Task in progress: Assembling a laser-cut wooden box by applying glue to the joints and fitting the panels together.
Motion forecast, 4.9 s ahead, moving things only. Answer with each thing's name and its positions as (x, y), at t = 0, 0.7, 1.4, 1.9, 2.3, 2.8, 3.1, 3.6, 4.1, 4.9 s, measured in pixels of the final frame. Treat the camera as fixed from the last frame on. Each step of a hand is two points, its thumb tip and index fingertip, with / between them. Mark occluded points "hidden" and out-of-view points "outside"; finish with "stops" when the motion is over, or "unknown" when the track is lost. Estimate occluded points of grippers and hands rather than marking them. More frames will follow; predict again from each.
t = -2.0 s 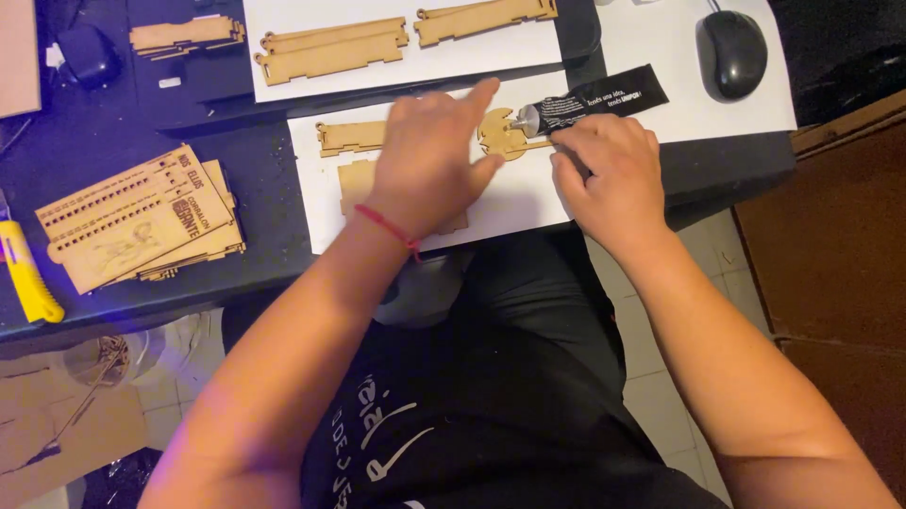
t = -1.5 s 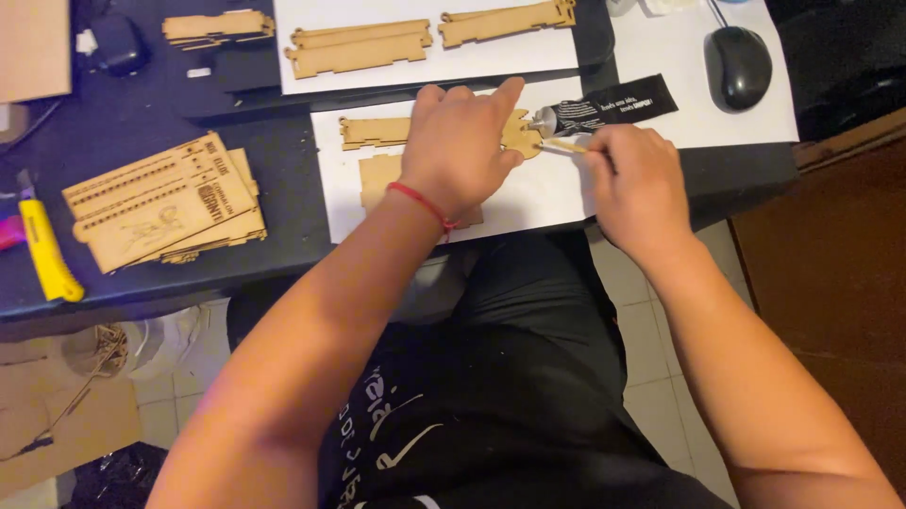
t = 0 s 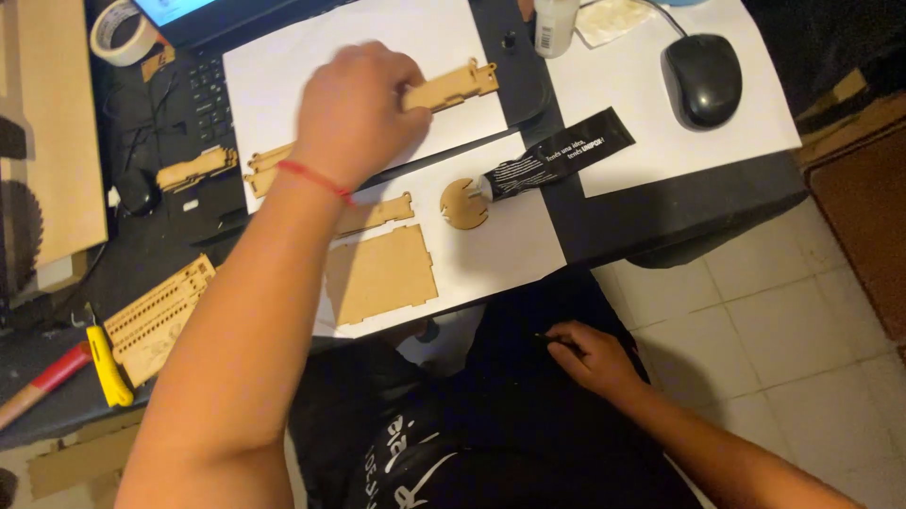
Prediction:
thin wooden glue stick: (546, 336) (529, 329) (557, 323) (565, 318) (556, 318) stops
stack of engraved wooden panels: (156, 320) (156, 320) (156, 320) (156, 320) (156, 320) (180, 324) (183, 325) (226, 364) (184, 323) (171, 334)
left hand: (413, 111)/(415, 95) (377, 142)/(365, 130) (67, 173)/(73, 176) (76, 278)/(89, 266) (116, 302)/(139, 302) (161, 392)/(153, 279) (176, 409)/(148, 283) (224, 443)/(188, 330) (167, 391)/(152, 290) (154, 285)/(133, 272)
right hand: (553, 348)/(548, 334) (535, 338)/(533, 328) (558, 332)/(559, 329) (567, 330)/(570, 326) (557, 329)/(561, 328) stops

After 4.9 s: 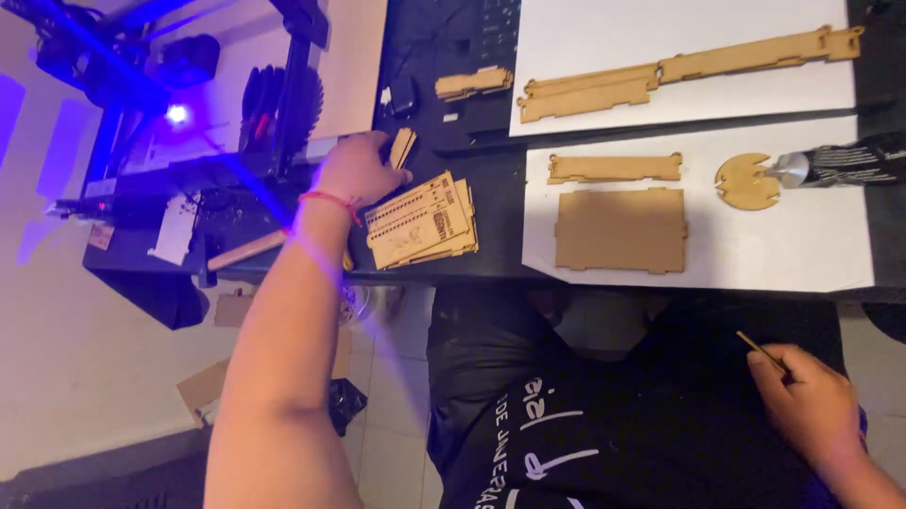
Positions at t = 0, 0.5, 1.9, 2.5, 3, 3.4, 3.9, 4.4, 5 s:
thin wooden glue stick: (760, 352) (759, 350) (824, 268) (781, 199) (768, 197) (765, 199) (778, 160) (800, 151) (823, 161)
small notched wooden side panel: (402, 147) (405, 142) (530, 233) (622, 197) (589, 227) stops
left hand: (408, 178)/(392, 163) (393, 165)/(391, 157) (521, 246)/(518, 235) (611, 212)/(617, 206) (569, 239)/(575, 227) (572, 244)/(577, 238) stops
right hand: (757, 359)/(759, 360) (758, 359)/(759, 359) (839, 276)/(831, 265) (799, 223)/(800, 206) (781, 222)/(786, 206) (784, 228)/(787, 212) (800, 195)/(798, 180) (843, 168)/(814, 181) (870, 172)/(851, 190)

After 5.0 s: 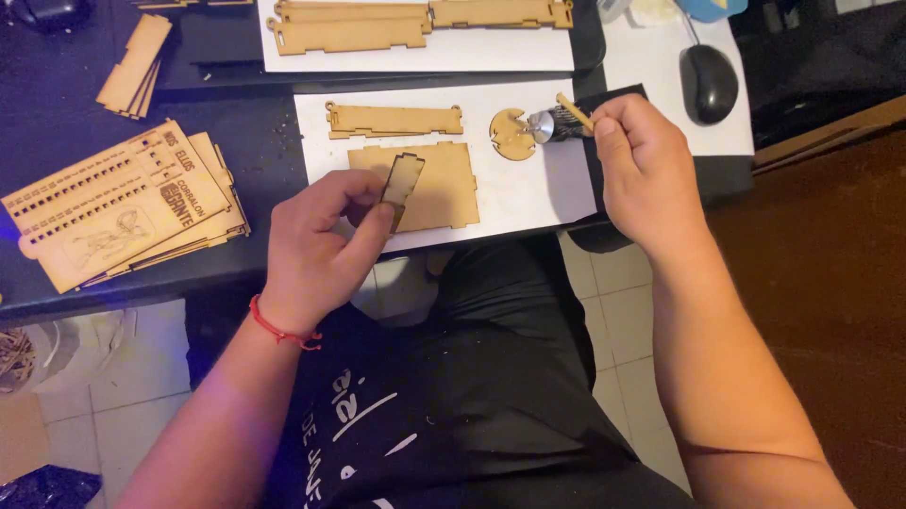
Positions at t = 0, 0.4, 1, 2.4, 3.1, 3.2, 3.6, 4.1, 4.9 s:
thin wooden glue stick: (576, 112) (584, 98) (568, 149) (506, 252) (510, 251) (511, 247) (515, 228) (514, 220) (519, 268)
small notched wooden side panel: (401, 188) (394, 188) (388, 192) (454, 260) (458, 264) (460, 265) (461, 273) (460, 277) (465, 262)
left hand: (381, 210)/(385, 203) (375, 204)/(381, 200) (383, 213)/(393, 204) (444, 277)/(451, 262) (448, 280)/(455, 265) (452, 281)/(456, 269) (453, 289)/(456, 277) (455, 295)/(457, 272) (451, 277)/(457, 257)
right hand: (607, 121)/(594, 137) (604, 112)/(585, 136) (577, 175)/(567, 174) (532, 269)/(524, 259) (532, 267)/(526, 257) (533, 265)/(525, 253) (539, 246)/(529, 239) (536, 241)/(526, 230) (554, 279)/(534, 269)

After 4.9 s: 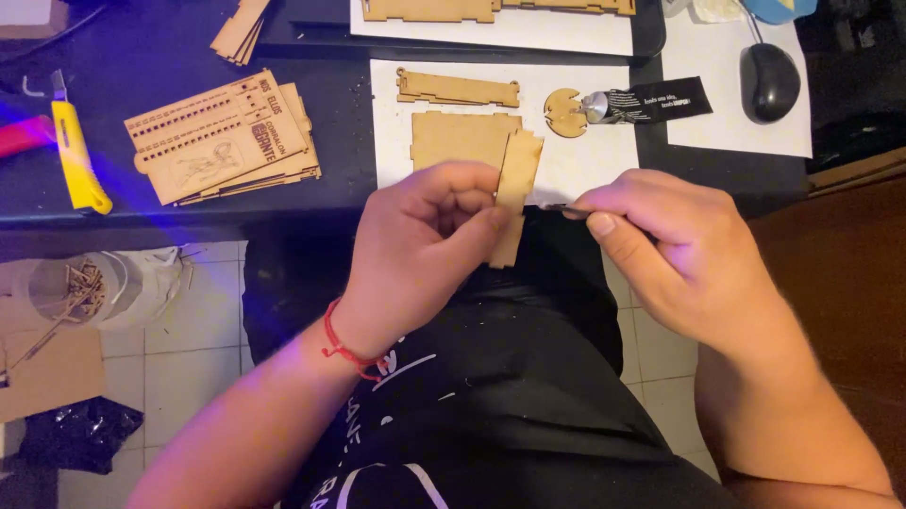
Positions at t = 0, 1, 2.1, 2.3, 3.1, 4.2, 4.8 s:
thin wooden glue stick: (563, 208) (551, 225) (559, 220) (574, 180) (547, 229) (560, 230) (553, 232)
small notched wooden side panel: (514, 198) (530, 159) (531, 157) (532, 163) (525, 143) (522, 144) (504, 145)
left hand: (500, 211)/(507, 193) (508, 183)/(516, 160) (511, 174)/(515, 152) (512, 184)/(519, 163) (509, 166)/(509, 147) (508, 170)/(501, 146) (505, 168)/(479, 170)
right hand: (596, 217)/(577, 213) (583, 227)/(569, 232) (582, 221)/(577, 226) (599, 187)/(590, 188) (571, 237)/(555, 234) (590, 237)/(573, 247) (570, 242)/(558, 248)

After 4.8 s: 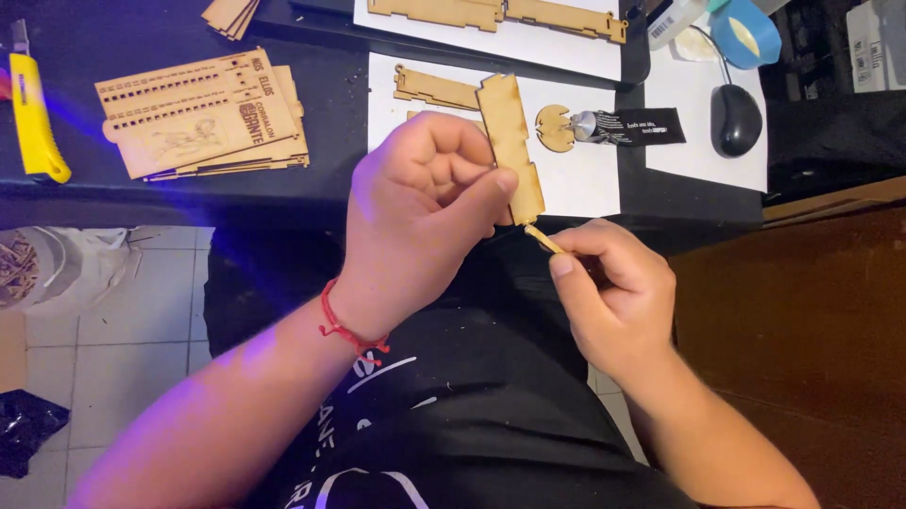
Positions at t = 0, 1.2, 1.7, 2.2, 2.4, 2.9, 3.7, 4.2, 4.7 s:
thin wooden glue stick: (544, 240) (593, 141) (577, 142) (578, 124) (580, 132) (576, 130) (581, 136) (591, 144) (564, 160)
small notched wooden side panel: (510, 150) (518, 199) (518, 200) (515, 198) (517, 201) (516, 201) (517, 204) (508, 193) (513, 191)
left hand: (509, 172)/(484, 172) (498, 210)/(497, 200) (497, 211)/(499, 206) (492, 209)/(494, 199) (498, 211)/(498, 206) (498, 209)/(503, 205) (497, 215)/(501, 205) (495, 205)/(496, 196) (501, 205)/(499, 194)
right hand: (560, 251)/(547, 256) (639, 140)/(636, 125) (619, 126)/(617, 124) (623, 100)/(627, 110) (616, 112)/(622, 116) (608, 99)/(615, 116) (631, 88)/(624, 126) (628, 141)/(624, 139) (602, 153)/(594, 152)

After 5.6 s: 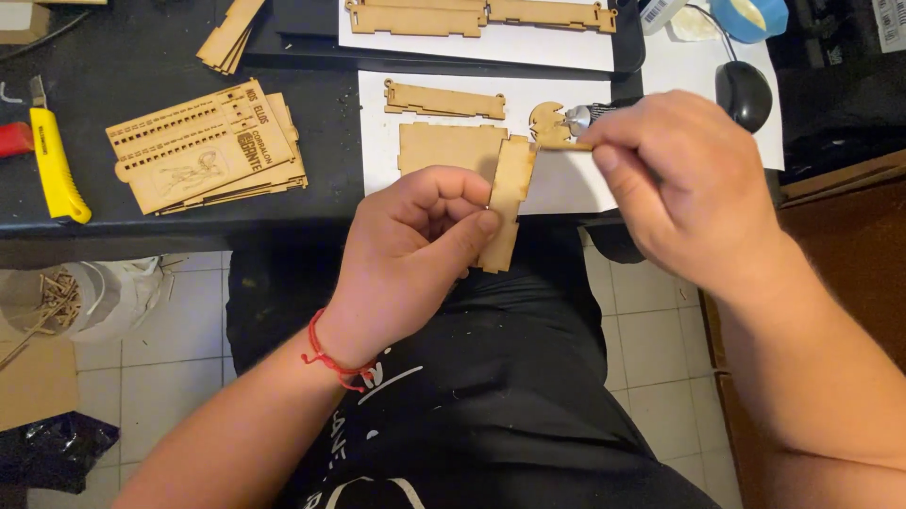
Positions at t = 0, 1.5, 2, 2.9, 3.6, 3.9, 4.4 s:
thin wooden glue stick: (566, 146) (547, 221) (551, 197) (551, 204) (550, 218) (554, 212) (553, 223)
small notched wooden side panel: (505, 204) (516, 154) (519, 159) (526, 184) (527, 198) stops
left hand: (492, 216)/(491, 205) (501, 168)/(505, 159) (504, 174)/(505, 160) (510, 197)/(531, 185) (512, 206)/(532, 201) stops
right hand: (605, 147)/(592, 141) (578, 222)/(566, 224) (581, 197)/(571, 196) (580, 209)/(564, 203) (579, 218)/(567, 220) (586, 213)/(573, 215) (580, 225)/(568, 239)

